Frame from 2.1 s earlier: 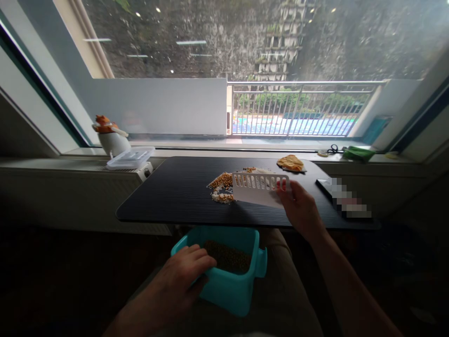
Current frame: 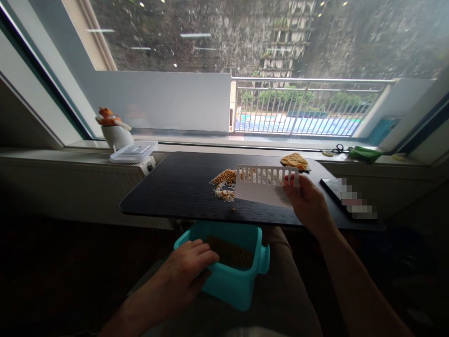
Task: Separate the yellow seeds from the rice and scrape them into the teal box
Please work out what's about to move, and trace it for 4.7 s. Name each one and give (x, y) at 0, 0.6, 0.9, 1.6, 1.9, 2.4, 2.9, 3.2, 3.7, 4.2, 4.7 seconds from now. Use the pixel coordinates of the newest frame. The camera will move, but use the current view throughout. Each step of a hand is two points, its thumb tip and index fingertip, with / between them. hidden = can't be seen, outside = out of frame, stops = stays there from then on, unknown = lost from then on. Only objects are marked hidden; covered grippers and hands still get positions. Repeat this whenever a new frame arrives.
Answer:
white slotted plastic scraper: (265, 185) (262, 185) (261, 186) (258, 185) (256, 184) (249, 187) (265, 205) (241, 190) (238, 189) (252, 193) (250, 203)
teal plastic box: (224, 262) (224, 262) (224, 262) (223, 260) (223, 260) (222, 260) (226, 258) (202, 260) (184, 259) (221, 258) (223, 259)
left hand: (205, 268)/(216, 270) (206, 269)/(217, 270) (206, 268)/(217, 269) (204, 265)/(216, 267) (204, 265)/(216, 268) (203, 264)/(214, 266) (208, 260)/(217, 262) (179, 263)/(193, 262) (159, 266)/(178, 262) (201, 260)/(212, 262) (204, 260)/(215, 261)
right hand: (283, 182)/(283, 181) (280, 183)/(280, 182) (278, 182)/(278, 182) (274, 182)/(275, 181) (271, 181)/(272, 180) (264, 182)/(263, 182) (282, 198)/(282, 197) (258, 187)/(259, 189) (253, 189)/(254, 190) (268, 191)/(267, 194) (270, 200)/(268, 200)

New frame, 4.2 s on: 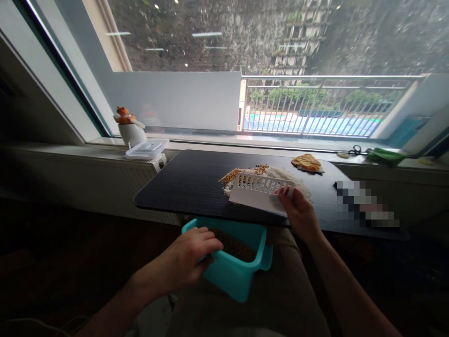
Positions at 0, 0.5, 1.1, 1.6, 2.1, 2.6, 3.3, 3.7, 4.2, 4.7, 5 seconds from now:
white slotted plastic scraper: (261, 193) (259, 203) (269, 191) (273, 185) (277, 188) (276, 190) (282, 198) (254, 198) (264, 179) (263, 182) (259, 185)
right hand: (278, 191)/(277, 194) (280, 200)/(277, 201) (286, 192)/(285, 193) (290, 183)/(291, 187) (295, 186)/(295, 189) (294, 189)/(294, 190) (303, 197)/(301, 197) (276, 196)/(275, 199) (281, 177)/(281, 178) (279, 180)/(280, 180) (275, 183)/(276, 183)

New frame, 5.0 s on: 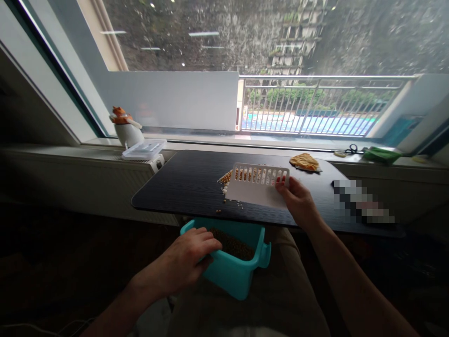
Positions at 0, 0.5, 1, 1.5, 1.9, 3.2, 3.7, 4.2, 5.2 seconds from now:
white slotted plastic scraper: (257, 185) (246, 192) (266, 183) (269, 185) (265, 187) (256, 192) (237, 194) (262, 193) (281, 200)
teal plastic box: (227, 256) (219, 256) (223, 256) (224, 256) (226, 255) (224, 256) (207, 257) (201, 257) (217, 251)
left hand: (209, 255)/(218, 258) (197, 258)/(209, 259) (204, 257)/(215, 258) (205, 257)/(217, 256) (206, 256)/(219, 255) (206, 256)/(216, 258) (184, 263)/(198, 259) (180, 263)/(196, 261) (205, 262)/(207, 257)
right hand: (274, 182)/(275, 183) (265, 185)/(265, 186) (282, 181)/(281, 181) (284, 182)/(285, 183) (281, 183)/(282, 184) (276, 187)/(275, 188) (255, 191)/(254, 192) (278, 193)/(278, 192) (298, 212)/(298, 205)

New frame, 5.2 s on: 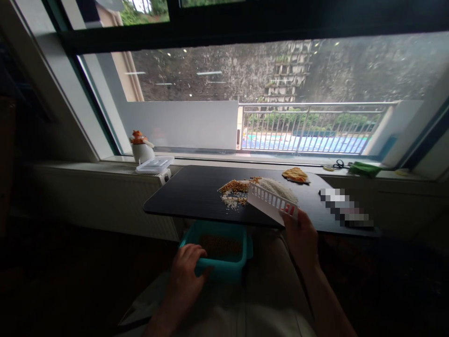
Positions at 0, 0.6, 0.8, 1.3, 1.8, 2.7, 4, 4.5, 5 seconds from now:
white slotted plastic scraper: (272, 204) (290, 200) (283, 203) (273, 189) (273, 190) (274, 191) (270, 200) (262, 196) (245, 193)
teal plastic box: (216, 253) (243, 259) (243, 259) (241, 258) (240, 257) (240, 258) (236, 256) (236, 256) (228, 254)
left hand: (205, 263)/(207, 257) (234, 266)/(238, 262) (234, 268)/(238, 263) (232, 266)/(236, 263) (230, 265)/(235, 261) (228, 261)/(233, 259) (227, 260)/(231, 258) (226, 260)/(229, 258) (216, 257)/(220, 254)
right hand: (285, 213)/(287, 209) (304, 210)/(305, 209) (298, 212)/(302, 208) (285, 194)/(290, 187) (284, 193)/(288, 188) (289, 195)/(292, 190) (286, 202)/(287, 196) (277, 197)/(278, 190) (261, 196)/(261, 191)

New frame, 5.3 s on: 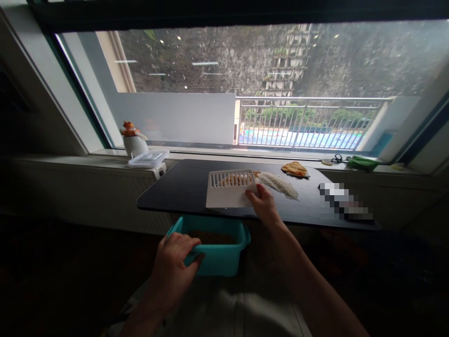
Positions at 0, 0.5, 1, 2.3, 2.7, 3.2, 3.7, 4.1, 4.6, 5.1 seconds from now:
white slotted plastic scraper: (231, 189) (274, 179) (271, 181) (270, 186) (273, 191) (267, 177) (267, 176) (262, 181) (266, 183) (266, 185)
teal plastic box: (208, 246) (226, 250) (232, 251) (237, 252) (238, 250) (243, 246) (246, 243) (241, 244) (239, 248) (239, 249)
left hand: (197, 250)/(201, 244) (215, 253)/(218, 249) (220, 253)/(224, 251) (224, 253)/(228, 249) (225, 253)/(230, 249) (229, 248)/(234, 246) (231, 246)/(237, 241) (230, 244)/(236, 243) (228, 249)/(232, 248) (228, 250)/(232, 247)
right hand: (247, 190)/(247, 188) (288, 182)/(291, 180) (286, 183)/(286, 180) (286, 187)/(286, 185) (292, 194)/(292, 191) (282, 179)/(284, 178) (281, 177)/(283, 177) (276, 182)/(277, 180) (280, 183)/(281, 181) (282, 185)/(282, 183)

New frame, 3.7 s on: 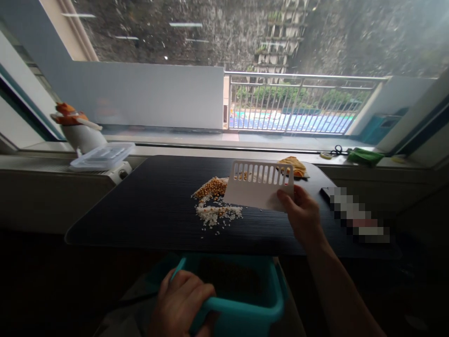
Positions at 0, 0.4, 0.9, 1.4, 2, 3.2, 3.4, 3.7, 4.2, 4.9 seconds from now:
white slotted plastic scraper: (260, 185) (253, 192) (258, 195) (258, 198) (255, 194) (254, 196) (253, 195) (253, 195) (253, 196) (251, 199)
teal plastic box: (230, 296) (222, 305) (220, 310) (220, 309) (217, 310) (210, 306) stops
left hand: (209, 302)/(216, 297) (205, 306)/(214, 307) (203, 312)/(208, 313) (203, 310)/(209, 310) (200, 311)/(207, 310) (196, 310)/(200, 306) (195, 312)/(200, 307) stops
right hand: (279, 190)/(280, 186) (273, 195)/(273, 189) (278, 199)/(278, 192) (280, 202)/(279, 195) (275, 198)/(274, 191) (276, 201)/(278, 191) stops

